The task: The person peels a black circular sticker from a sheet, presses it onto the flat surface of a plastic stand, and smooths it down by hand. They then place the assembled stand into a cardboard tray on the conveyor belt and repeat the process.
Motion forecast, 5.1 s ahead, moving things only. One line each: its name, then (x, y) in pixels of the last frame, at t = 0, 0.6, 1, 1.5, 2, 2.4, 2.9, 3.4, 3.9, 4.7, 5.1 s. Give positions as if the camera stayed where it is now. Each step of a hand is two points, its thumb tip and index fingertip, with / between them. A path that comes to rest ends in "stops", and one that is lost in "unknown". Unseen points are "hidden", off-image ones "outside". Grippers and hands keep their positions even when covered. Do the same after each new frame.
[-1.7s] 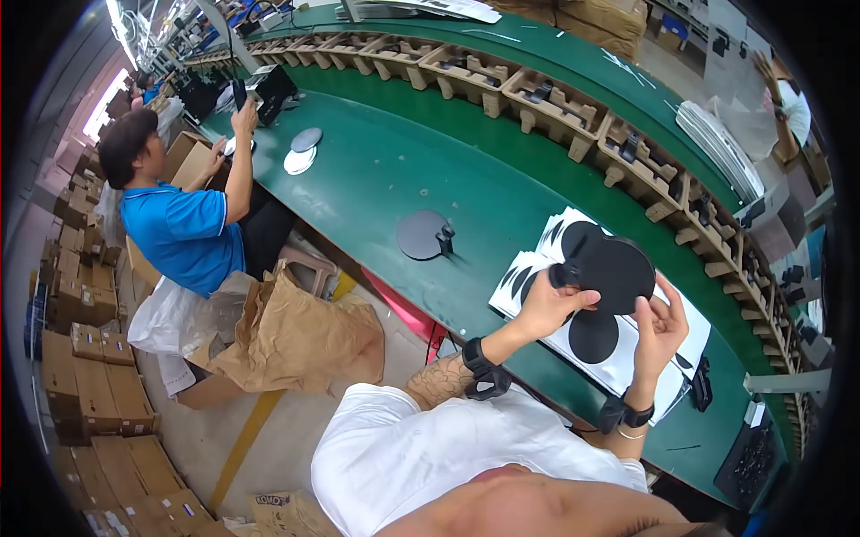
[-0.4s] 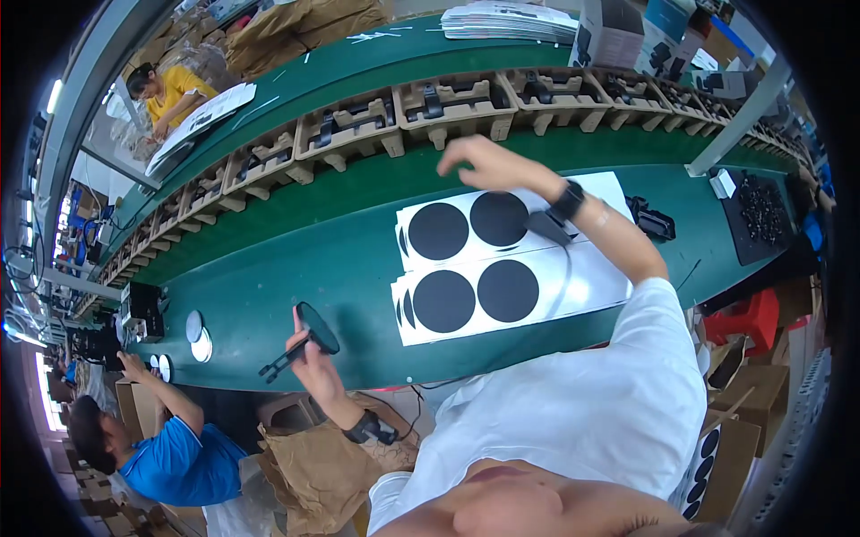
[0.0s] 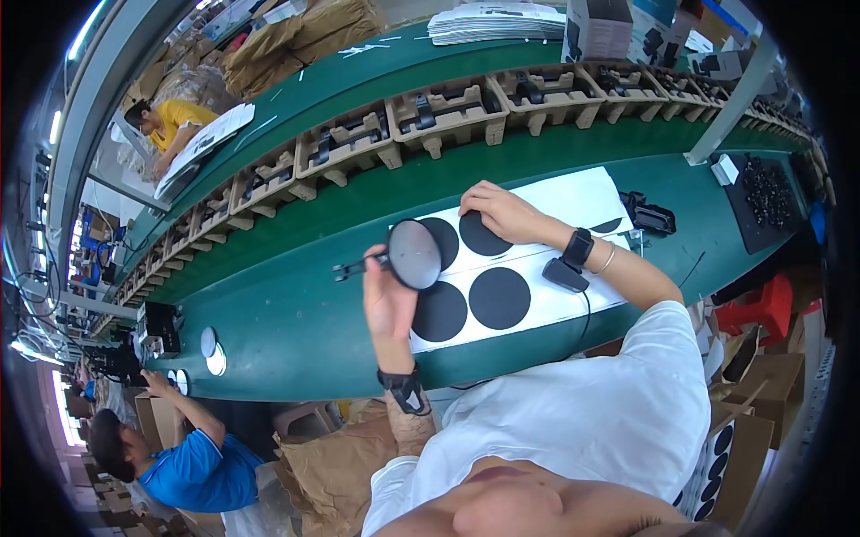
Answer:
black plastic stand with round base: (411, 255) (422, 282) (422, 328) (382, 343) (447, 335) (440, 341) (402, 340) (335, 344) (268, 189) (330, 142) (357, 141)
black circular sticker: (485, 231) (528, 252) (447, 316) (420, 317) (460, 310) (453, 313) (416, 315) (376, 298) (298, 162) hidden hidden
left hand: (364, 265)/(377, 248) (368, 296)/(376, 274) (359, 340)/(369, 310) (339, 352)/(348, 321) (382, 349)/(390, 318) (383, 364)/(390, 333) (344, 343)/(350, 316) (372, 357)/(348, 288) (399, 317)/(394, 279) (432, 288)/(423, 263) (441, 286)/(430, 260)
right hand: (489, 214)/(470, 214) (529, 213)/(536, 208) (496, 316)/(502, 305) (468, 316)/(473, 306) (507, 309)/(519, 302) (492, 303)/(507, 296) (477, 285)/(479, 266) (423, 315)/(400, 307) (303, 153)/(311, 139) (325, 161)/(342, 140) (355, 170)/(356, 146)

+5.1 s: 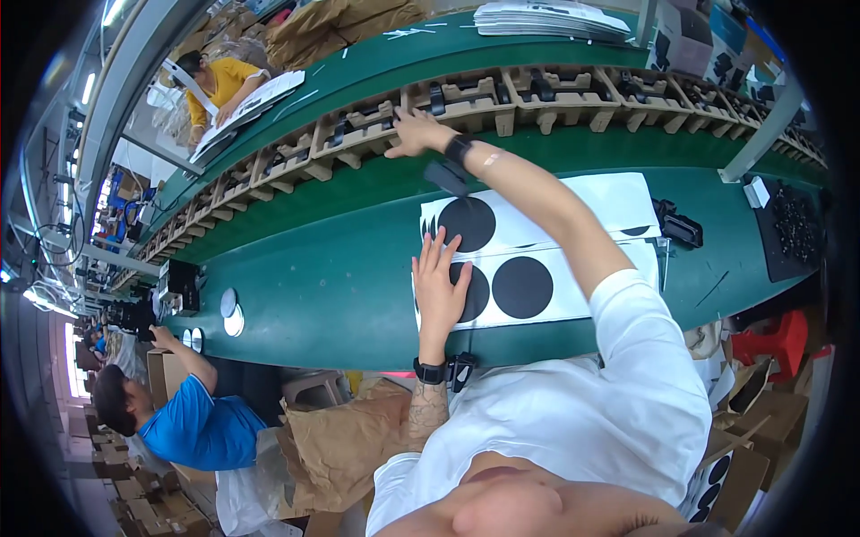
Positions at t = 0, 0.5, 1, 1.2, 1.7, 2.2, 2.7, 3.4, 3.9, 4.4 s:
black plastic stand with round base: hidden hidden hidden (219, 350) (219, 350) (346, 328) (304, 370) (410, 302) (419, 302) (433, 298)
black circular sticker: (466, 224) (466, 224) (466, 224) (459, 235) (497, 212) (491, 202) (474, 286) (455, 283) (462, 284) (463, 282)
white sticker backing sheet: (551, 212) (551, 212) (551, 212) (551, 212) (551, 212) (551, 212) (527, 253) (493, 189) stops
left hand: (466, 267)/(457, 241) (468, 261)/(430, 211) (471, 273)/(429, 217) (467, 272)/(426, 218) (464, 283)/(443, 251) (362, 330)/(331, 308) (294, 383)/(279, 336) (352, 306)/(386, 239) (378, 306)/(399, 235) (432, 325)/(399, 243)
right hand: (391, 150)/(394, 127) (464, 213)/(449, 215) (466, 221)/(454, 219) (460, 219)/(450, 217) (495, 187)/(490, 184) (477, 205)/(477, 197) (458, 287)/(457, 279) (479, 290)/(484, 283) (488, 289)/(498, 281) (478, 277)/(492, 267)

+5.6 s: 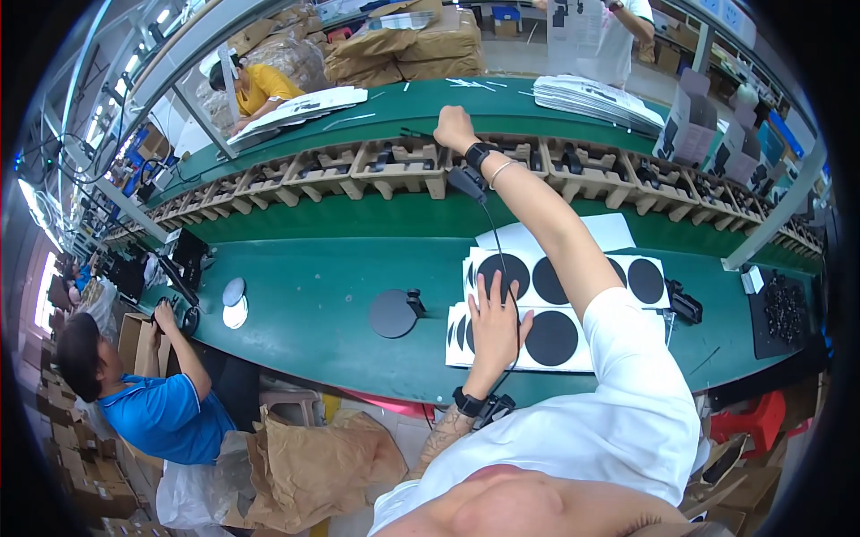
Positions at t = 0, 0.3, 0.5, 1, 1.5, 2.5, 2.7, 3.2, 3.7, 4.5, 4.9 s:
black plastic stand with round base: (441, 136) (429, 152) (461, 145) (461, 145) hidden hidden hidden hidden hidden hidden hidden
black plastic stand with round base: (394, 313) (394, 313) (394, 313) (394, 313) (394, 313) (394, 313) (421, 305) (403, 308) (485, 329) (511, 323) (544, 309)
black circular sticker: (551, 337) (551, 337) (551, 337) (551, 337) (551, 337) (551, 337) (551, 337) (551, 337) (549, 340) (620, 328) (547, 312)
white sticker backing sheet: (564, 235) (564, 235) (564, 235) (578, 223) (611, 231) (713, 386) hidden hidden hidden hidden hidden
right hand: (441, 128)/(442, 123) (423, 156)/(433, 151) (442, 165)/(457, 157) (592, 229)/(614, 228) (597, 232)/(634, 212) (706, 389)/(712, 391) (684, 395)/(688, 394) (726, 366)/(729, 364) (573, 323)/(563, 311) (647, 291)/(647, 292) (603, 309)/(610, 304)

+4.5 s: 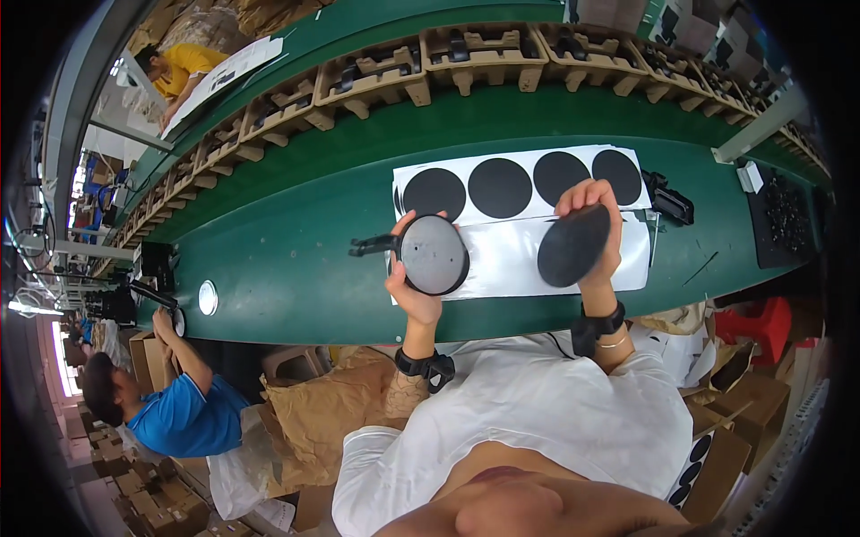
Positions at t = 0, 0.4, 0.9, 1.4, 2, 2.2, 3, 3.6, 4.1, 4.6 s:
black plastic stand with round base: (433, 254) (458, 237) (453, 237) (445, 241) (415, 243) (407, 234) (410, 194) (315, 62) (338, 77) (337, 92)
black circular sticker: (574, 246) (468, 238) (460, 236) (452, 241) (421, 242) (408, 234) (413, 189) hidden hidden hidden
left hand: (395, 259)/(415, 211) (388, 247)/(428, 182) (375, 252)/(418, 184) (383, 268)/(403, 188) (371, 282)/(359, 202) (348, 257)/(355, 199) (411, 235)/(412, 234) (375, 246)/(359, 232) (382, 270)/(363, 256) (385, 273)/(365, 260)
right hand: (589, 210)/(590, 209) (506, 249)/(520, 239) (496, 249)/(507, 240) (481, 254)/(495, 245) (449, 232)/(464, 213) (421, 284)/(415, 264) (411, 201)/(409, 173) (297, 70)/(301, 67) (312, 80)/(319, 77) (309, 112)/(329, 90)

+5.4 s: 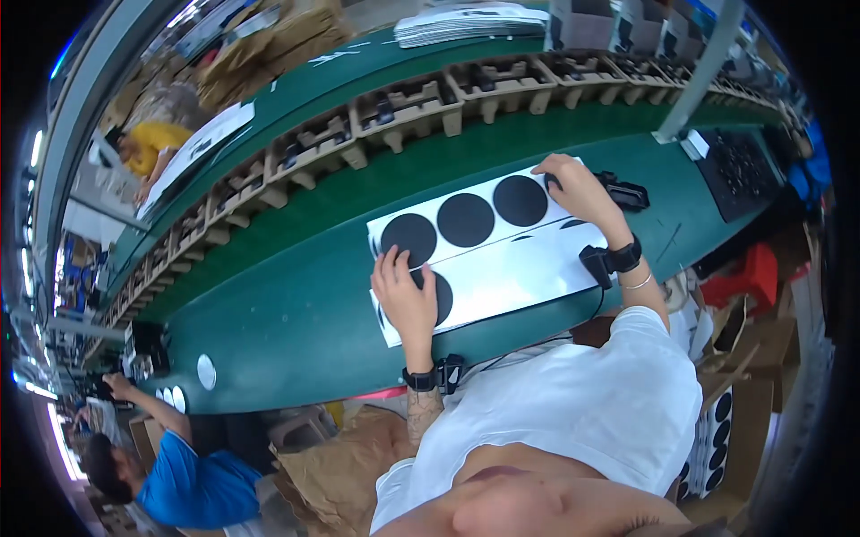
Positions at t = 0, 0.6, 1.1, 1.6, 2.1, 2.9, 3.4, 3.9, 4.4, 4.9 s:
black circular sticker: (430, 297) (430, 297) (430, 297) (414, 294) (457, 281) (606, 238) (739, 346) (734, 398) (734, 373) (729, 296)
white sticker backing sheet: (504, 277) (504, 277) (504, 277) (504, 277) (504, 277) (496, 268) (701, 298) (729, 300) (766, 320) hidden
left hand: (424, 268)/(408, 255) (433, 290)/(377, 264) (443, 309)/(380, 273) (442, 306)/(389, 272) (445, 314)/(407, 280) (434, 286)/(434, 281) (696, 273)/(705, 263) (702, 304)/(710, 287) (692, 318)/(687, 300) (771, 335)/(785, 319)
right hand: (551, 185)/(533, 169) (546, 185)/(532, 170) (411, 276)/(401, 270) (410, 271)/(400, 267) (463, 248)/(469, 245) (606, 202)/(583, 188) (763, 318)/(765, 301) (760, 381)/(763, 366) (759, 358)/(758, 353) (751, 287)/(744, 280)

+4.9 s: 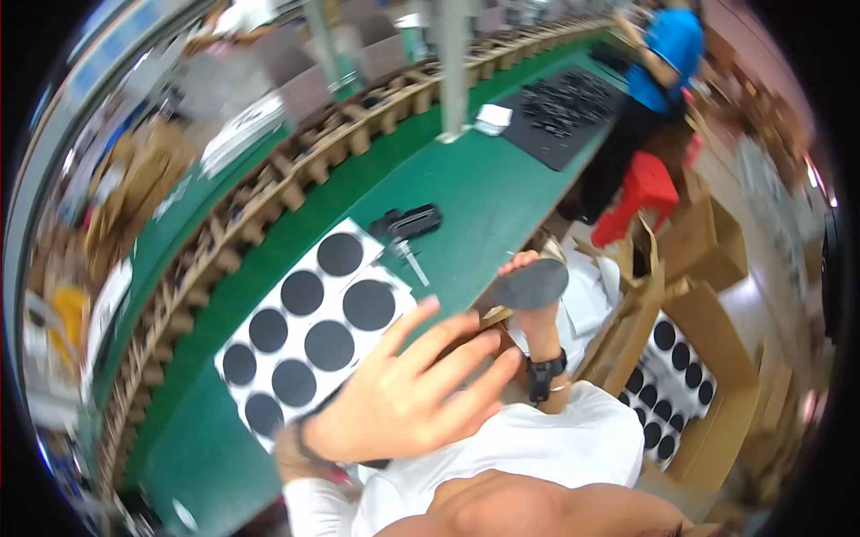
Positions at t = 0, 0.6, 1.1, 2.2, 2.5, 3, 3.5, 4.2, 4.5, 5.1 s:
black plastic stand with round base: hidden (127, 524) (127, 524) (118, 524) (159, 474) (173, 467) (185, 460) (175, 476) (177, 469) (150, 474)
black circular sticker: (531, 285) (321, 329) (292, 366) (239, 412) (208, 440) (213, 434) (197, 451) (189, 464) (197, 453) (175, 450)
left hand: (487, 390)/(513, 353) (203, 510)/(213, 521) (242, 459)/(224, 458) (194, 533)/(162, 500) (173, 468)/(171, 416) unknown
right hand: (543, 265)/(529, 263) (326, 310)/(314, 313) (279, 346)/(270, 351) (253, 396)/(250, 392) (219, 424)/(217, 419) (227, 421)/(224, 416) (217, 434)/(215, 429) (203, 446)/(206, 443) (200, 435)/(206, 422) (200, 452)/(183, 451)

